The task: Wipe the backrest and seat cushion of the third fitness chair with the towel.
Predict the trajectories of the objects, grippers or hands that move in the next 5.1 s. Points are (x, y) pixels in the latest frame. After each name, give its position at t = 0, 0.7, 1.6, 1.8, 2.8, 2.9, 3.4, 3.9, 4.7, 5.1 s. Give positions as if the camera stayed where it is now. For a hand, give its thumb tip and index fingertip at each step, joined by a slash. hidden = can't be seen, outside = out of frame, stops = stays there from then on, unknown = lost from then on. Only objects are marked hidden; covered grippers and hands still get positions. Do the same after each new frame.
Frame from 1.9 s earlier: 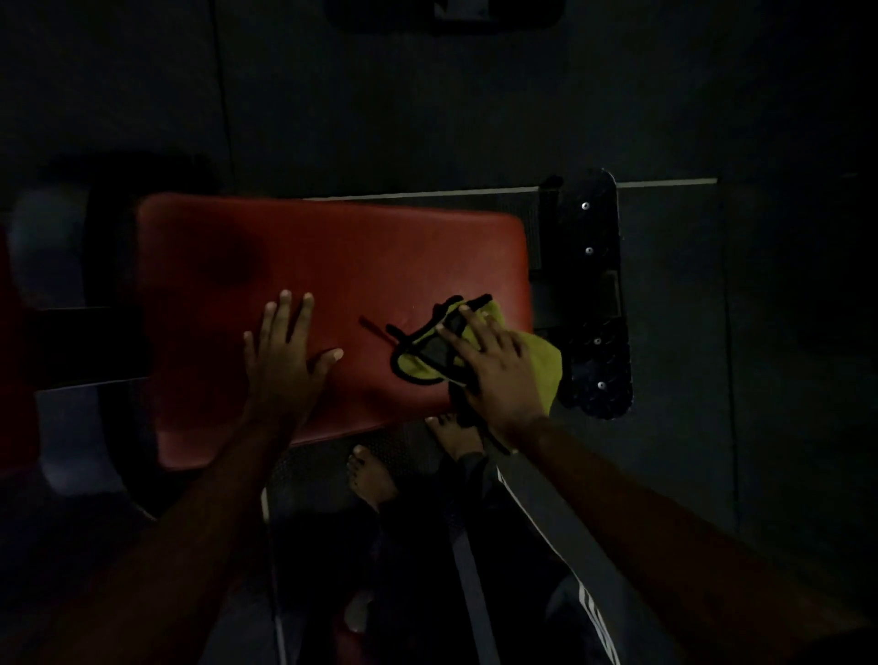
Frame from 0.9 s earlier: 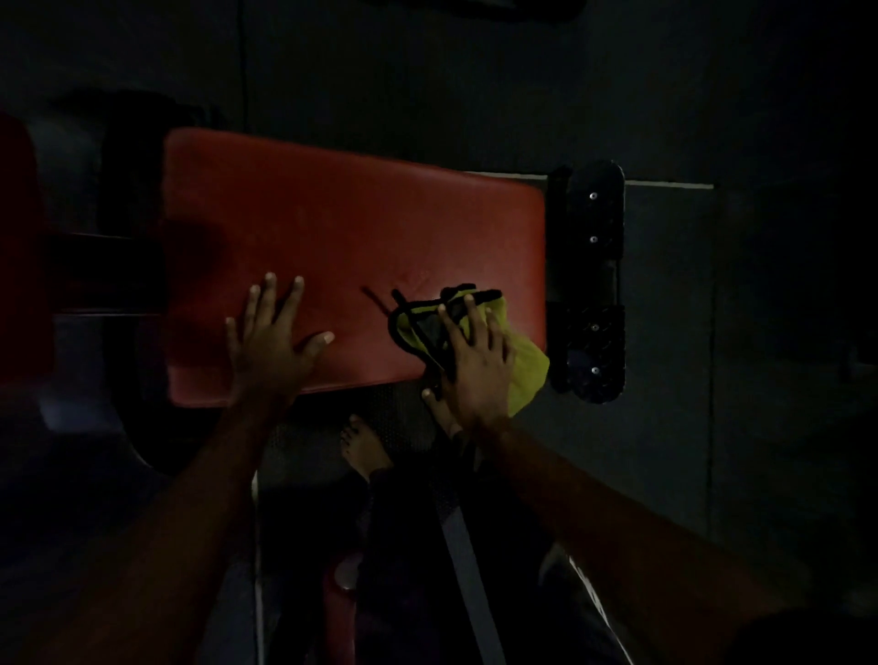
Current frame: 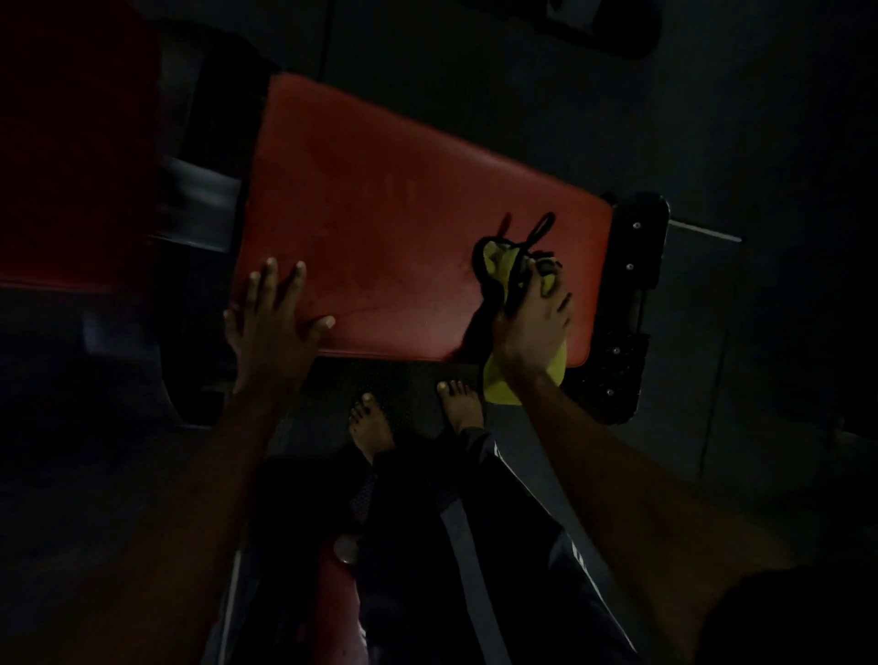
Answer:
yellow and grey towel with black trim: (524, 315) (451, 291) (383, 237) (390, 214) (349, 199) (348, 171) (340, 215) (324, 284) (394, 321) (427, 325)
left hand: (329, 319)/(295, 266) (312, 327)/(248, 288) (312, 327)/(247, 295) (313, 332)/(248, 296) (312, 328)/(245, 294) (312, 328)/(242, 293) (336, 359)/(284, 356) (299, 433)/(264, 421) (282, 455)/(265, 438) (299, 367)/(266, 349)
right hand: (484, 320)/(516, 276) (426, 297)/(422, 242) (337, 242)/(343, 195) (367, 218)/(348, 164) (321, 217)/(279, 173) (319, 186)/(276, 132) (287, 234)/(261, 202) (291, 317)/(246, 300) (397, 359)/(348, 357) (434, 365)/(386, 360)

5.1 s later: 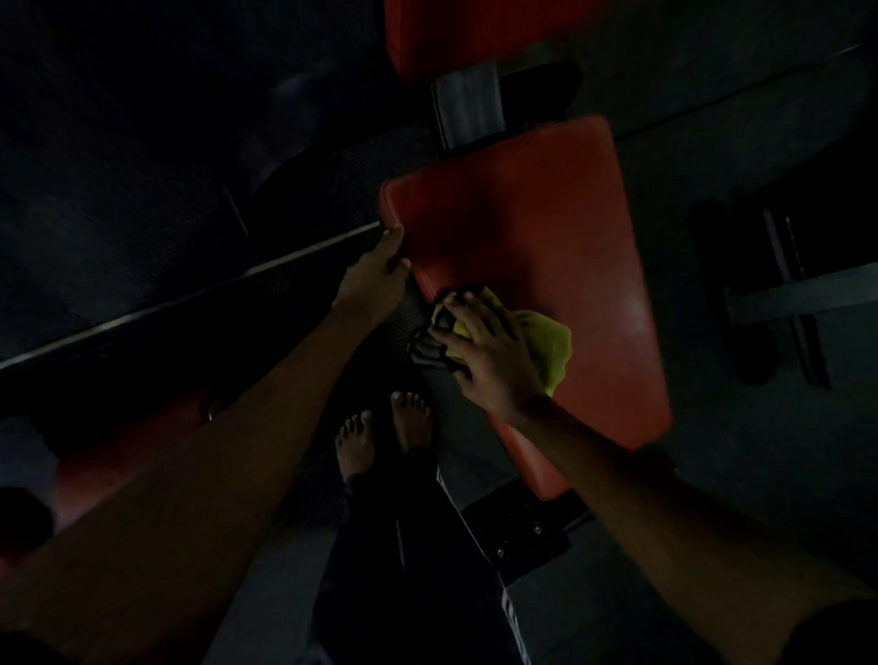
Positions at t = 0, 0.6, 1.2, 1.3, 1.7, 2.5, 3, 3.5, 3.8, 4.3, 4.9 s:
yellow and grey towel with black trim: (497, 343) (523, 383) (530, 406) (530, 408) (551, 445) (562, 473) (551, 483) (568, 362) (543, 348) (502, 264) (507, 216)
left hand: (404, 257)/(397, 221) (452, 298)/(415, 222) (453, 308)/(416, 220) (454, 310)/(416, 224) (472, 330)/(411, 246) (473, 331)/(413, 245) (476, 333)/(415, 244) (429, 267)/(381, 200) (395, 270)/(380, 202) (383, 271)/(389, 209) (400, 273)/(386, 203)
right hand: (463, 372)/(444, 328) (467, 397)/(465, 368) (473, 408)/(474, 376) (478, 416)/(477, 381) (496, 439)/(496, 414) (563, 442)/(588, 441) (550, 450)/(583, 435) (527, 326)/(593, 309) (513, 307)/(533, 268) (461, 220)/(465, 189) (484, 166)/(497, 141)

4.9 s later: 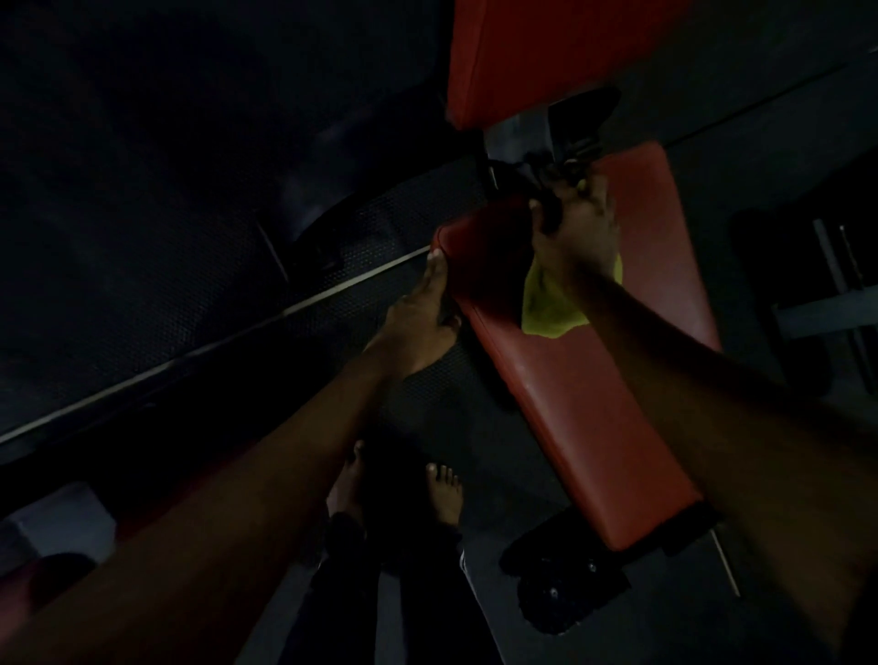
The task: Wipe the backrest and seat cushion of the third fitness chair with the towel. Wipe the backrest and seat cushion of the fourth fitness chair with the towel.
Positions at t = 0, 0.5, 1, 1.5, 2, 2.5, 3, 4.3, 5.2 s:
yellow and grey towel with black trim: (562, 254) (563, 259) (530, 273) (575, 266) hidden hidden hidden outside (6, 647)
left hand: (456, 321)/(438, 250) (442, 320)/(438, 250) (436, 333)/(419, 265) (317, 323)/(285, 251) unknown
right hand: (538, 205)/(549, 178) (548, 225)/(553, 193) (482, 245)/(475, 216) (462, 184)/(451, 146) unknown

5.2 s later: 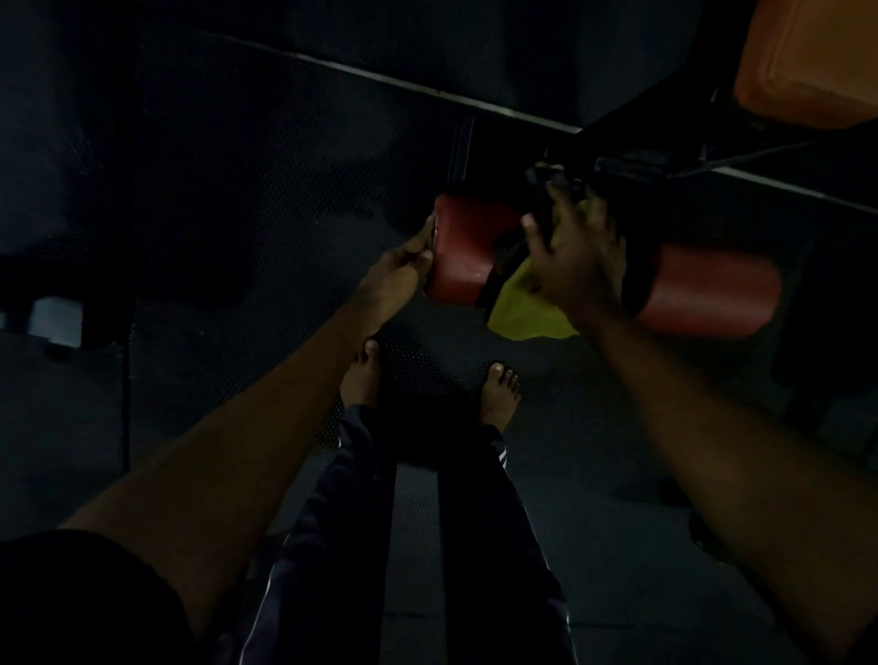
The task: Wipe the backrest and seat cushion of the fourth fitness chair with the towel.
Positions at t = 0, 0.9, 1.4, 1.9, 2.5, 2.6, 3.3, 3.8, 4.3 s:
yellow and grey towel with black trim: (551, 263) (546, 264) (549, 267) (518, 281) (475, 302) (469, 306) (498, 311) (545, 325) (711, 330)
left hand: (431, 253)/(434, 221) (434, 248)/(430, 213) (427, 231)/(434, 209) (384, 191)/(411, 218) (459, 189)/(464, 198) (466, 200)/(468, 203) (534, 233)/(532, 197) (530, 237)/(529, 200) (630, 295)/(662, 241)
right hand: (531, 220)/(556, 188) (498, 230)/(511, 207) (510, 218)/(529, 201) (480, 271)/(491, 239) (453, 300)/(476, 278) (472, 301)/(502, 292) (571, 306)/(581, 301) (593, 282)/(606, 271) (742, 283)/(771, 272)

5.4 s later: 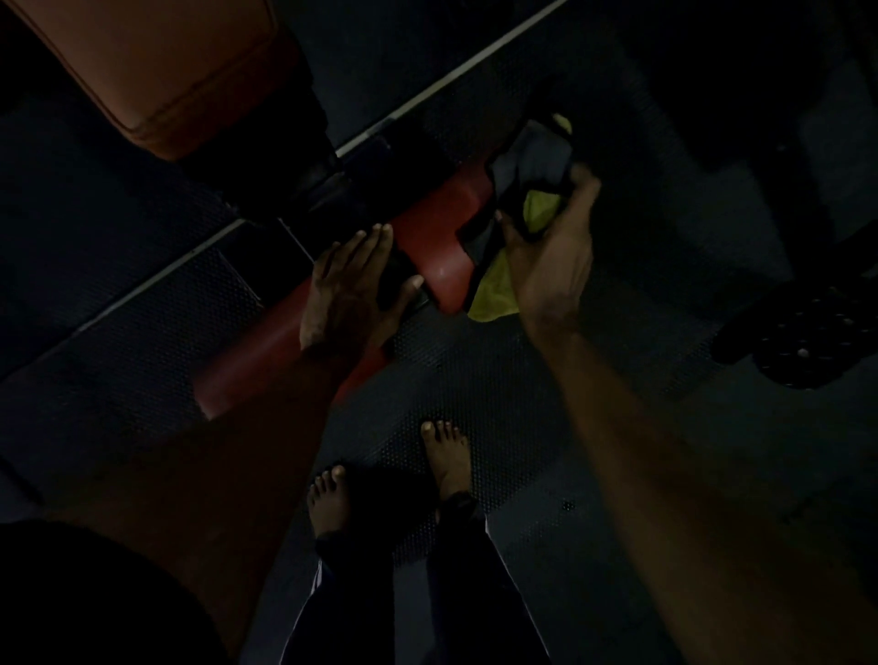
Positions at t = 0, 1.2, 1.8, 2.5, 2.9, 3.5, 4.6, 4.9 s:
yellow and grey towel with black trim: (521, 222) (514, 199) (499, 227) (504, 256) (506, 270) (522, 211) (523, 203) (502, 234)
left hand: (411, 276)/(378, 228) (410, 280)/(378, 230) (411, 281)/(387, 225) (409, 280)/(388, 224) (403, 276)/(390, 225) (392, 272)/(385, 236) (363, 346)/(331, 268) (349, 308)/(321, 283)
right hand: (500, 214)/(562, 171) (436, 162)/(464, 149) (498, 199)/(541, 174) unknown

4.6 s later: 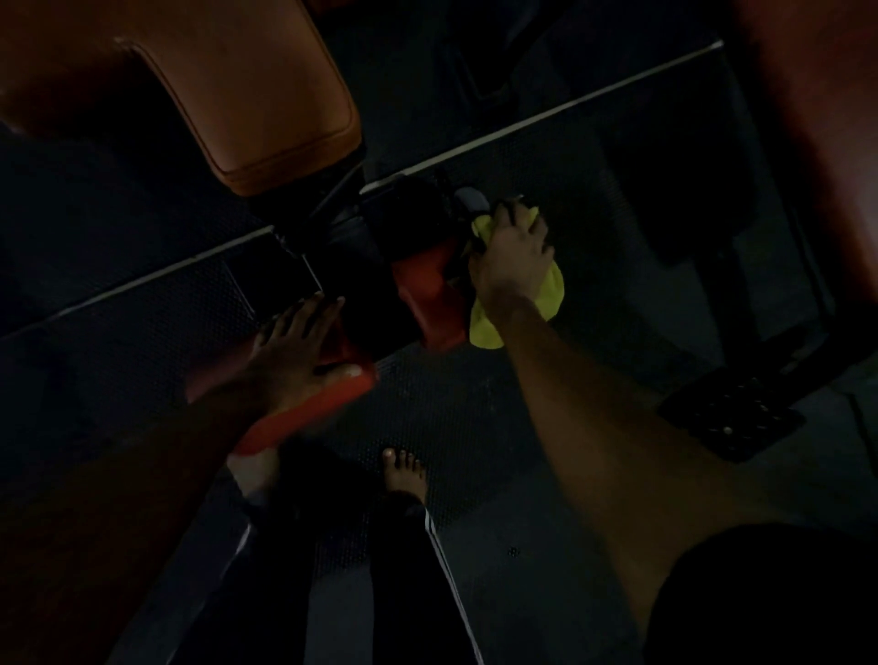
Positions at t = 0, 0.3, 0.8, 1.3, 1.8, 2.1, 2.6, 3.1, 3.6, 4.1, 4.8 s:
yellow and grey towel with black trim: (510, 269) (491, 292) (379, 175) (298, 90) (256, 24) outside outside outside outside outside (105, 17)
left hand: (358, 370)/(337, 297) (351, 335)/(324, 308) (51, 33)/outside outside outside outside outside outside outside outside outside
right hand: (477, 248)/(503, 210) (497, 250)/(523, 230) (357, 61)/(409, 44) (242, 50)/outside (186, 9)/outside outside outside outside outside outside (85, 107)/outside

